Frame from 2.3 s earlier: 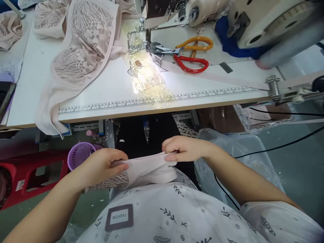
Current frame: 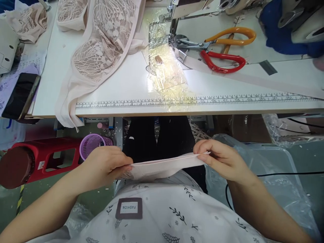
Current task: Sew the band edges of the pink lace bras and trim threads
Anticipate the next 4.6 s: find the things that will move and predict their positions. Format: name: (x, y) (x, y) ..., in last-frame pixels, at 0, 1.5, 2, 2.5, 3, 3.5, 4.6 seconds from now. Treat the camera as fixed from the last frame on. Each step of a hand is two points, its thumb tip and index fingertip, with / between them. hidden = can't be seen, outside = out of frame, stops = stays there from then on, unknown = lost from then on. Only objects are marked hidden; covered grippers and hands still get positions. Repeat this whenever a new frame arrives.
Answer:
pink lace bra: (157, 169) (151, 164) (142, 160) (142, 143) (144, 141) (143, 130) (144, 142)
right hand: (199, 155)/(200, 158) (203, 164)/(204, 165) (189, 149)/(191, 141) (190, 140)/(192, 137) (189, 132)/(195, 125) (186, 135)/(192, 127) (190, 139)/(195, 133)

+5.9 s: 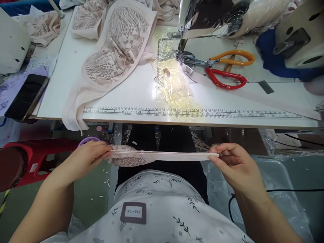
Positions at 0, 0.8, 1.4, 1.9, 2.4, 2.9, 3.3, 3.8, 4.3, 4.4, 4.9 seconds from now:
pink lace bra: (144, 157) (140, 162) (147, 167) (134, 159) (132, 154) (133, 151) (140, 151) (139, 153) (136, 153) (136, 154) (135, 158)
left hand: (111, 153)/(114, 153) (99, 155)/(98, 159) (103, 178)/(107, 186) (124, 173)/(131, 180) (121, 174)/(128, 177) (119, 173)/(124, 174) (112, 168)/(118, 171) (110, 166)/(113, 171) unknown
right hand: (209, 155)/(216, 151) (204, 157)/(211, 151) (213, 166)/(213, 164) (137, 176)/(137, 172) (141, 165)/(138, 166) (142, 160)/(139, 162) (150, 158)/(149, 156) (150, 160)/(148, 157) (152, 159)/(150, 158) (153, 159)/(151, 159) (152, 160)/(150, 162)

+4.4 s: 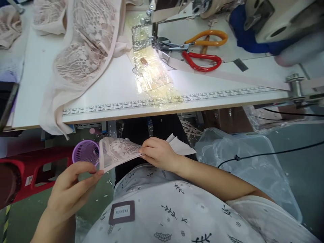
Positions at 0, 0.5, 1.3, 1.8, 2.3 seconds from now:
left hand: (97, 172)/(102, 177) (92, 178)/(96, 185) (92, 164)/(98, 167) (94, 166)/(99, 171) (89, 177)/(95, 180)

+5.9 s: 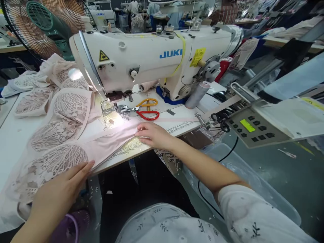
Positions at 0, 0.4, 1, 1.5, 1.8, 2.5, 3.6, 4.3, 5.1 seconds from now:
pink lace bra: (81, 155) (61, 168) (90, 198) (80, 179) (80, 180) (79, 182) (75, 166) (72, 162) (72, 165)
left hand: (79, 173)/(91, 162) (49, 169)/(57, 165) (76, 180)/(81, 186) (79, 157)/(75, 160) (79, 155)/(74, 161) (82, 158)/(71, 164) (76, 141)/(72, 142) (102, 161)/(102, 148) (115, 164)/(115, 148)
right hand: (140, 138)/(136, 136) (135, 130)/(135, 132) (139, 129)/(138, 131) (134, 125)/(137, 129) (130, 146)/(125, 140) (129, 161)/(124, 143) (138, 151)/(129, 136) (139, 130)/(138, 132) (140, 146)/(135, 134)

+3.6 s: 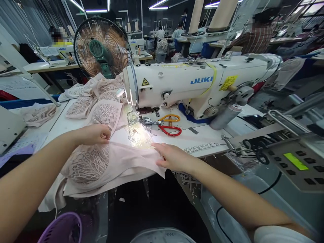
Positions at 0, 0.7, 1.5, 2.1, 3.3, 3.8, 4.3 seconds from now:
pink lace bra: (104, 165) (102, 161) (102, 164) (108, 164) (107, 170) (102, 173) (122, 188)
left hand: (109, 144)/(105, 143) (125, 166)/(126, 153) (135, 172)/(136, 156) (120, 200)/(124, 207) (100, 190)/(98, 180) (99, 196)/(93, 188) unknown
right hand: (159, 163)/(151, 147) (161, 143)/(159, 145) (161, 159)/(156, 146) (173, 152)/(166, 142) (158, 156)/(157, 153) (110, 151)/(117, 151) (166, 222)/(176, 223)

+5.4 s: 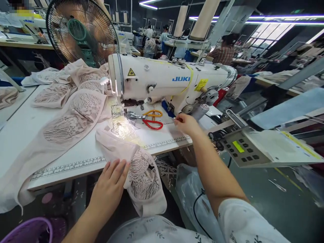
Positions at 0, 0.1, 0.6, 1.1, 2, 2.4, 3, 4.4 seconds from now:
pink lace bra: (136, 169) (138, 168) (132, 170) (136, 174) (113, 178) (108, 176) (107, 178) (120, 179)
small gray marking chalk: (175, 119) (168, 136) (138, 154) (142, 158) (110, 156) (103, 145) (103, 149) hidden
left hand: (119, 177)/(130, 165) (121, 177)/(131, 165) (127, 182)/(126, 172) (121, 159)/(120, 146) (102, 165)/(103, 151) (101, 168)/(101, 154) (102, 168)/(102, 154) (101, 171)/(102, 155)
right hand: (173, 124)/(173, 126) (166, 133)/(165, 136) (139, 154)/(146, 156) (142, 158)/(150, 160) (110, 157)/(112, 162) (103, 148)/(102, 144) (106, 151)/(105, 151) (131, 179)/(134, 183)

